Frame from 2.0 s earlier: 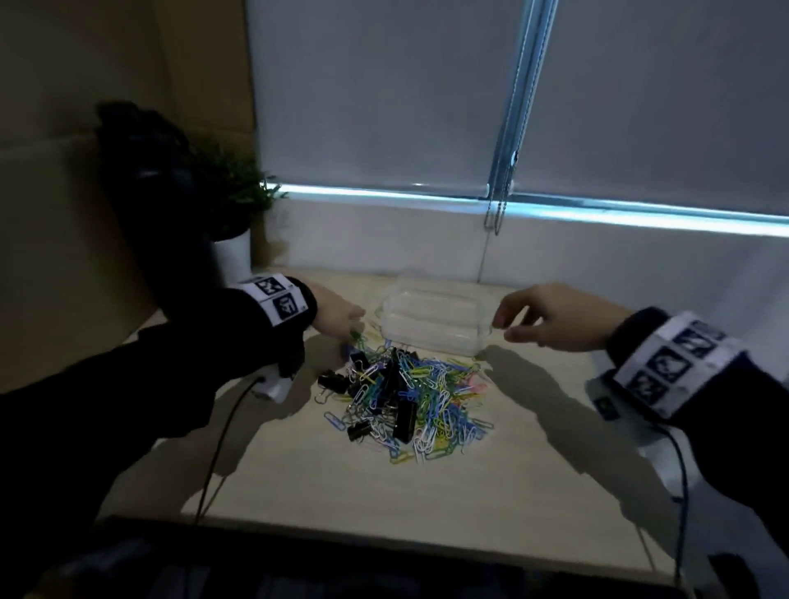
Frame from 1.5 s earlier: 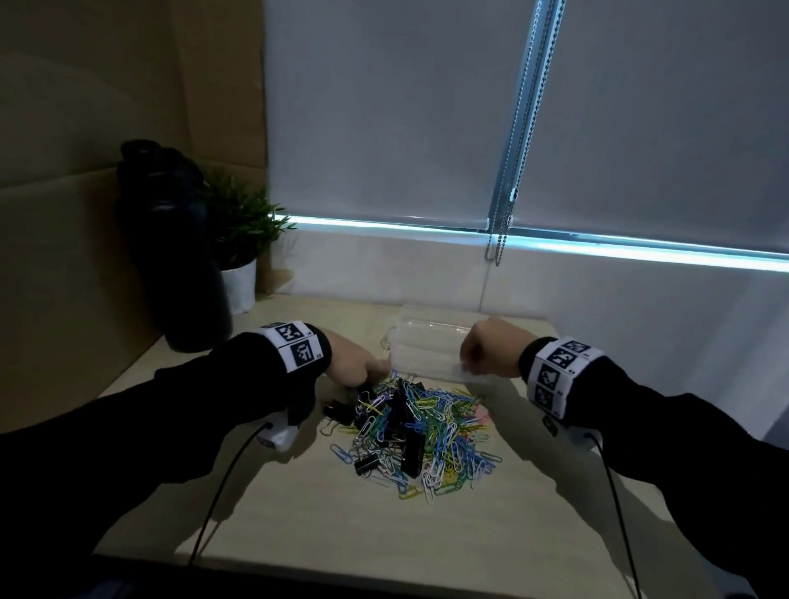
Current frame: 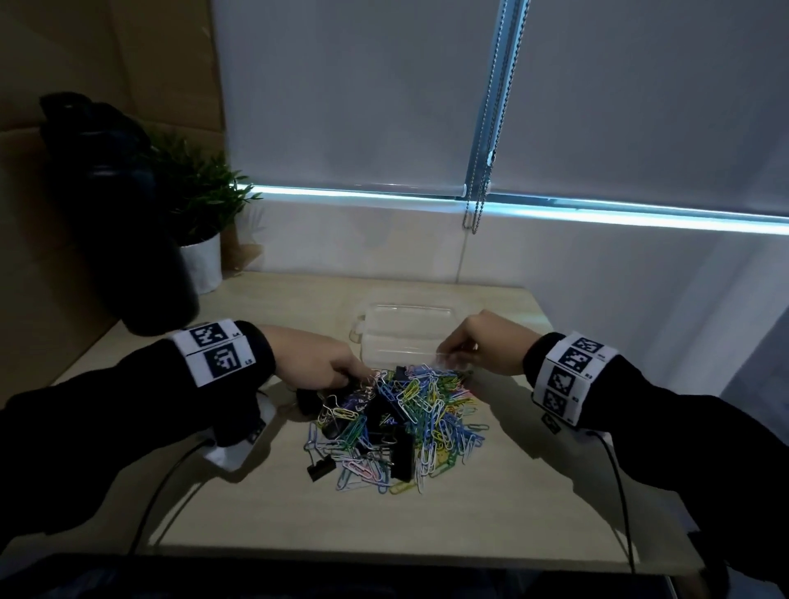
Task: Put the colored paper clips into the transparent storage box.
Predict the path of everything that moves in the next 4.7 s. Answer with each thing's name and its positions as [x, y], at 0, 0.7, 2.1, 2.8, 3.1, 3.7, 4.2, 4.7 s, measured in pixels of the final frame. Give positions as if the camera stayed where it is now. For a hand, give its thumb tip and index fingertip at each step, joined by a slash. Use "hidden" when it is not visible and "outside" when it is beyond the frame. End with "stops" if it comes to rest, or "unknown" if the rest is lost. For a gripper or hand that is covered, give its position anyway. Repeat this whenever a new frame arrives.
bunch of colored paper clips: hidden [445, 399] [456, 351] [442, 347] hidden hidden hidden hidden
bunch of colored paper clips: hidden [340, 365] [345, 364] [404, 346] hidden hidden hidden hidden
bunch of colored paper clips: hidden hidden hidden hidden hidden [441, 385] [429, 317] [427, 344]
left hand: [347, 382]/[376, 387] [297, 368]/[341, 349] [341, 371]/[340, 363] [401, 325]/[412, 318] [464, 394]/[466, 364] [441, 391]/[447, 376] [434, 319]/[441, 307] [394, 321]/[422, 321]
right hand: [452, 356]/[438, 353] [440, 445]/[421, 384] [459, 352]/[456, 349] [468, 321]/[452, 309] [488, 426]/[487, 385] [489, 391]/[488, 392] [497, 317]/[493, 324] [507, 401]/[488, 407]

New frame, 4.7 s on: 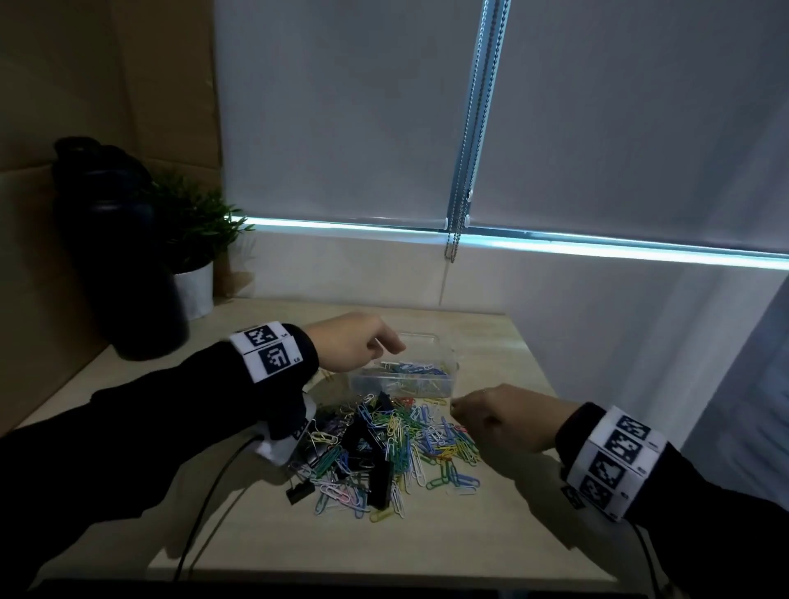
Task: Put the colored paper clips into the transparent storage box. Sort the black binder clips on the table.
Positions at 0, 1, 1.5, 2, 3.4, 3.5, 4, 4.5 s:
large black binder clip: [288, 425] [288, 425] [288, 426] [285, 420] hidden hidden hidden [255, 405]
large black binder clip: hidden hidden hidden [383, 438] [463, 418] stops
large black binder clip: [380, 484] [380, 484] [379, 500] [412, 472] [413, 462] [416, 453] [505, 411] [510, 438]
large black binder clip: hidden hidden hidden hidden hidden [353, 431] [354, 432] [327, 370]
bunch of colored paper clips: [461, 426] [430, 353] [412, 375] hidden hidden hidden hidden hidden
left hand: [375, 346]/[403, 346] [336, 383]/[352, 371] [283, 454]/[312, 411] [276, 431]/[299, 413] [342, 399]/[336, 391] [355, 427]/[347, 404] [353, 409]/[360, 407] [331, 344]/[338, 345]
right hand: [483, 423]/[466, 429] [428, 359]/[428, 350] [374, 481]/[352, 474] [400, 413]/[394, 416] [410, 480]/[401, 449] [412, 462]/[406, 441] [497, 419]/[499, 407] [426, 406]/[432, 395]

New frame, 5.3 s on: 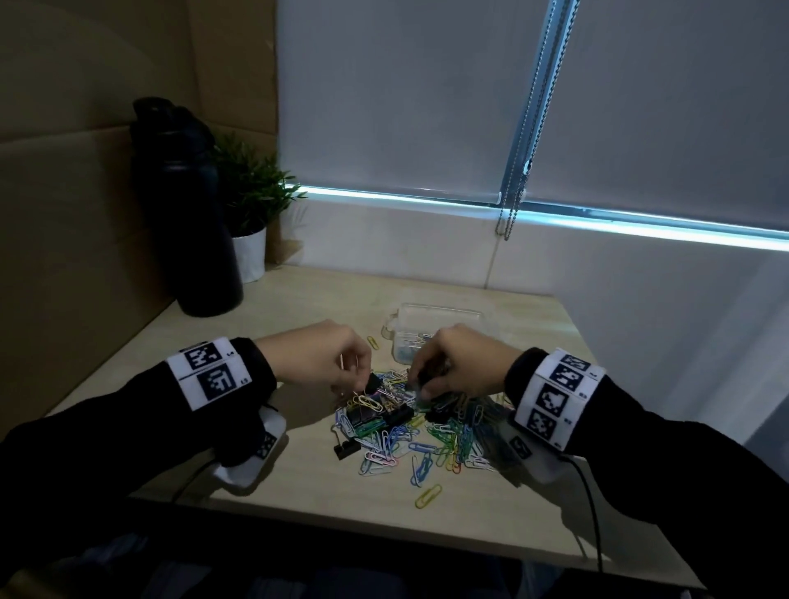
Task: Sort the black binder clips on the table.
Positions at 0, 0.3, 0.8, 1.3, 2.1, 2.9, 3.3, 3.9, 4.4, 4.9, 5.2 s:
large black binder clip: [371, 384] [377, 383] [376, 386] [289, 367] hidden [286, 379] stops
small black binder clip: [432, 374] [465, 386] [486, 372] [484, 372] [548, 388] stops
small black binder clip: hidden hidden hidden [375, 382] [374, 382] [331, 344] hidden hidden hidden hidden hidden
small black binder clip: [438, 416] [438, 416] [438, 416] [438, 416] [438, 416] [434, 409] [515, 336] [483, 334] [490, 339] [499, 319] [495, 345]
small black binder clip: [346, 448] [346, 448] [346, 448] [346, 448] [346, 448] [346, 448] [346, 448] [349, 431] [356, 409] [308, 418] [301, 424]
left hand: [362, 385]/[363, 389] [380, 352]/[380, 359] [391, 352]/[388, 358] [296, 341]/[292, 345] [375, 381]/[383, 365] [324, 343]/[341, 324] [362, 427]/[360, 403] [350, 443]/[363, 434] [363, 408]/[374, 407] [312, 427]/[328, 424] [310, 435]/[323, 429]
right hand: [420, 394]/[409, 384] [458, 376]/[449, 367] [477, 358]/[471, 356] [487, 361]/[481, 354] [551, 370]/[553, 370] [436, 425]/[416, 402] [500, 349]/[521, 337] [484, 348]/[480, 335] [491, 352]/[485, 338] [490, 335]/[495, 327] [499, 346]/[507, 365]

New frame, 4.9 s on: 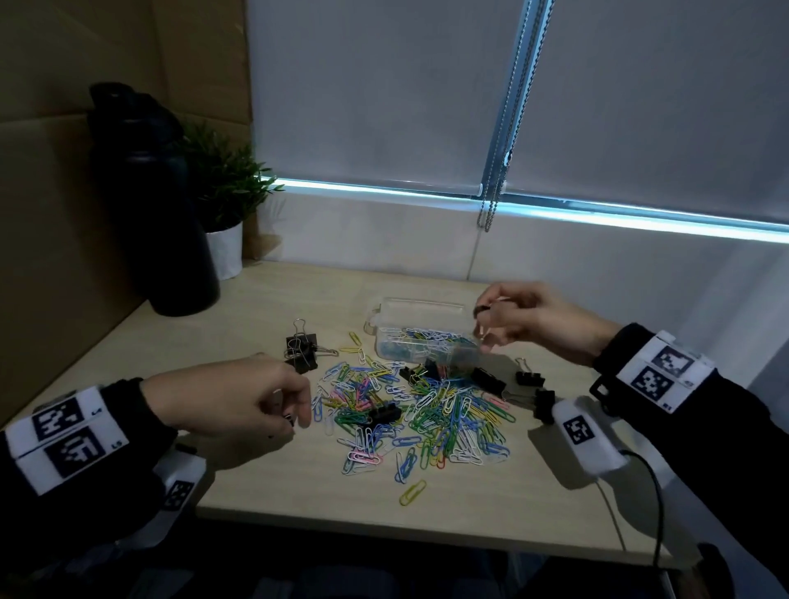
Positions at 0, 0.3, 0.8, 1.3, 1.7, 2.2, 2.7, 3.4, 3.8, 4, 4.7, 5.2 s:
small black binder clip: [481, 312] [477, 339] [499, 329] hidden hidden hidden hidden hidden hidden hidden hidden hidden
small black binder clip: [288, 419] [282, 425] [276, 428] [274, 425] [272, 423] stops
small black binder clip: [385, 414] [385, 414] [385, 414] [390, 414] [395, 402] [331, 324] hidden hidden [344, 344] stops
small black binder clip: [432, 368] [432, 368] [432, 368] [433, 367] [443, 373] [525, 347] hidden hidden hidden hidden hidden hidden
small black binder clip: [407, 373] [407, 373] [407, 373] [407, 373] [407, 373] [407, 373] [407, 373] [415, 361] [341, 326] [325, 329] [317, 333] hidden
small black binder clip: hidden hidden hidden hidden hidden [441, 374] [441, 374] [434, 369] [431, 371] [435, 364] [496, 359] hidden
small black binder clip: hidden hidden hidden hidden hidden [366, 435] [366, 435] [366, 435] [366, 435] [366, 435] [366, 435] [381, 419]
left hand: [292, 428]/[309, 424] [290, 436]/[303, 429] [284, 436]/[300, 423] [390, 427]/[384, 400] [388, 409]/[399, 390] [335, 329]/[332, 318] [408, 355]/[410, 354] [412, 363]/[419, 355] [333, 320]/[341, 320] [321, 319]/[329, 318] [352, 441]/[379, 423] [366, 421]/[357, 419]
right hand: [472, 328]/[477, 320] [481, 339]/[490, 359] [501, 325]/[508, 333] [441, 361]/[419, 362] [452, 369]/[448, 363] [515, 334]/[514, 343] [488, 349]/[483, 350] [444, 370]/[433, 366] [434, 377]/[425, 375] [434, 376]/[423, 375] [516, 356]/[505, 348] [434, 403]/[422, 397]

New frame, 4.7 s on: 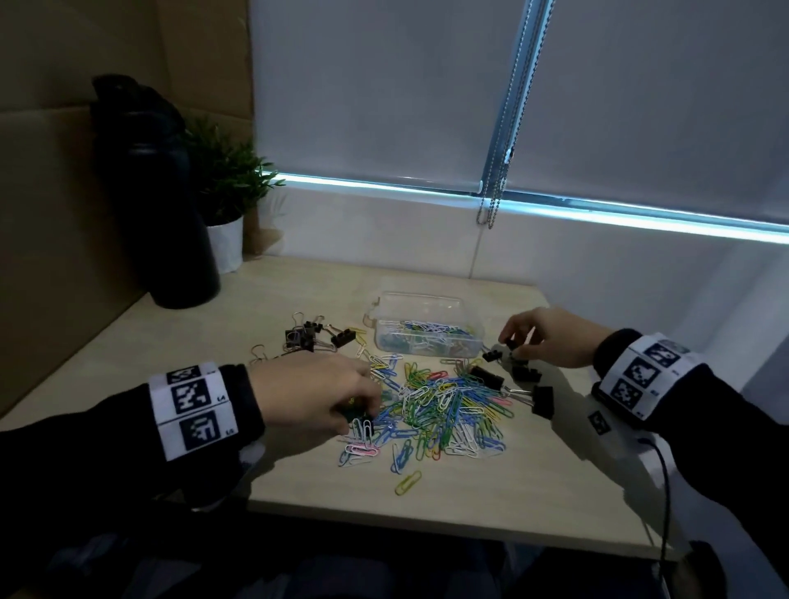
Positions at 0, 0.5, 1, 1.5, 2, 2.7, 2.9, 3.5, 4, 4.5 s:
small black binder clip: [362, 427] [379, 412] hidden hidden hidden hidden hidden hidden hidden hidden
left hand: [350, 432]/[377, 415] [364, 413]/[355, 410] [349, 398]/[346, 401] [318, 301]/[307, 314] [330, 343]/[345, 347] [292, 334]/[333, 342] [299, 339]/[334, 353] [297, 352]/[327, 354] [297, 348]/[317, 336] [363, 363]/[347, 369]
right hand: [513, 351]/[502, 344] [431, 396]/[419, 390] [390, 408]/[376, 396] [355, 331]/[355, 306] [364, 342]/[369, 342] [380, 344]/[380, 338] [357, 351]/[348, 347] [384, 352]/[354, 360] [359, 396]/[339, 391] [444, 419]/[406, 418]

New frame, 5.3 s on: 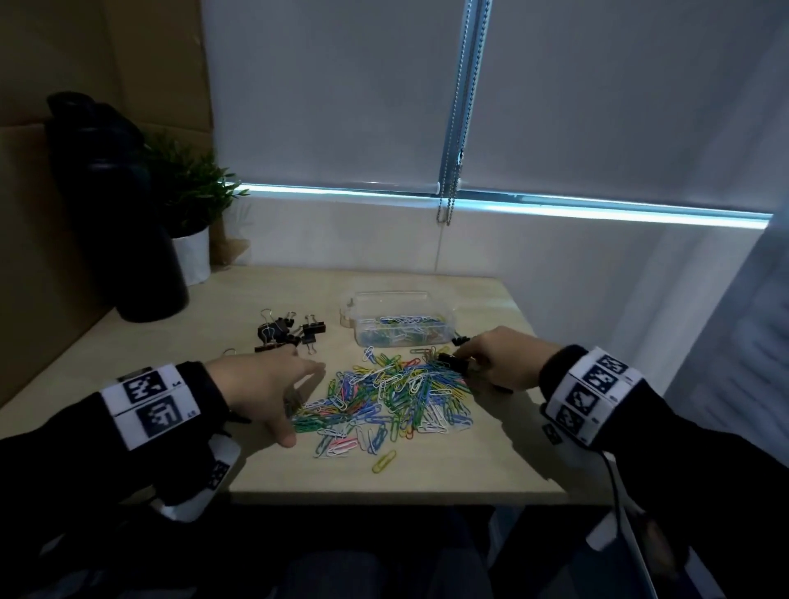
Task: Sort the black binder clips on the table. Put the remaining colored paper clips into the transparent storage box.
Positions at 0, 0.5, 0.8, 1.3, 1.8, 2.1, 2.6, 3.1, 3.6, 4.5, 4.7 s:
large black binder clip: [454, 363] [464, 360] [474, 355] [474, 355] hidden hidden hidden hidden hidden hidden hidden
bunch of colored paper clips: hidden hidden hidden hidden hidden hidden [356, 374] [301, 358] [365, 338] hidden hidden
left hand: [296, 447]/[326, 363] [329, 425]/[349, 368] [327, 423]/[350, 366] [327, 422]/[351, 366] [325, 421]/[350, 366] [326, 421]/[350, 368] [343, 413]/[363, 367] [293, 376]/[309, 354] [360, 351]/[373, 335] [376, 400]/[394, 347] [367, 455]/[403, 355]
right hand: [478, 363]/[453, 359] [459, 347]/[460, 347] [470, 339]/[476, 341] [482, 340]/[470, 336] [471, 387]/[459, 388] [468, 393]/[472, 390] [470, 380]/[468, 387] [451, 352]/[448, 356] [446, 341]/[423, 337] [454, 406]/[437, 361] [443, 440]/[429, 358]

